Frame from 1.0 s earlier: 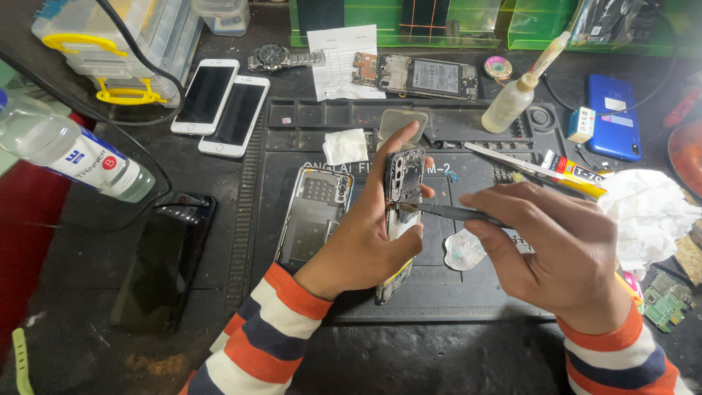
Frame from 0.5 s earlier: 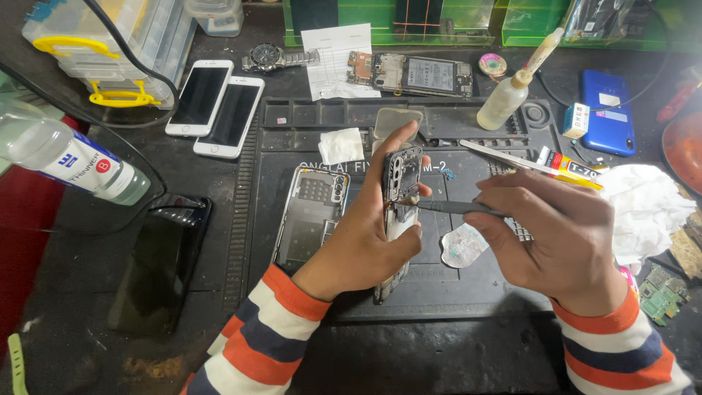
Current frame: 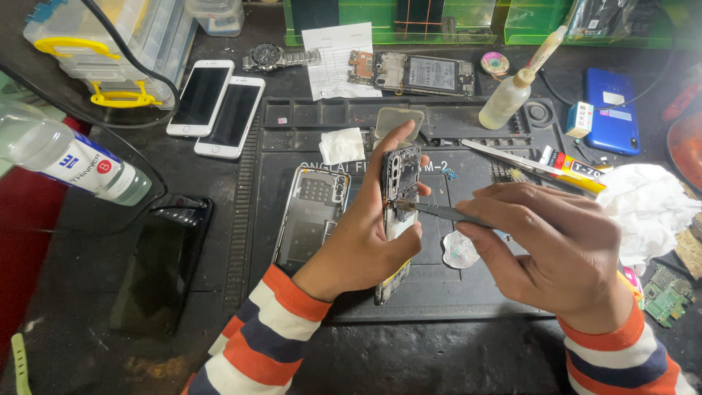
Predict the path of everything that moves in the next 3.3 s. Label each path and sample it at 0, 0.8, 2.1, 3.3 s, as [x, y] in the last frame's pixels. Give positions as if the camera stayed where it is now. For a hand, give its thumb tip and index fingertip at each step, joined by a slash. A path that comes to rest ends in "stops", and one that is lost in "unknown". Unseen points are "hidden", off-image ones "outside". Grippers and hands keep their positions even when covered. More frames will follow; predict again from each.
disassembled smartphone with exposed internals: [399, 221] [402, 222] [402, 220] [430, 245]
slim dark gray scraping tool: [450, 213] [459, 210] [456, 208] [472, 162]
left hand: [418, 224]/[413, 129] [421, 224]/[417, 131] [417, 222]/[415, 131] [442, 206]/[449, 155]
right hand: [460, 222]/[466, 208] [471, 216]/[471, 192] [463, 212]/[470, 204] [472, 189]/[464, 196]

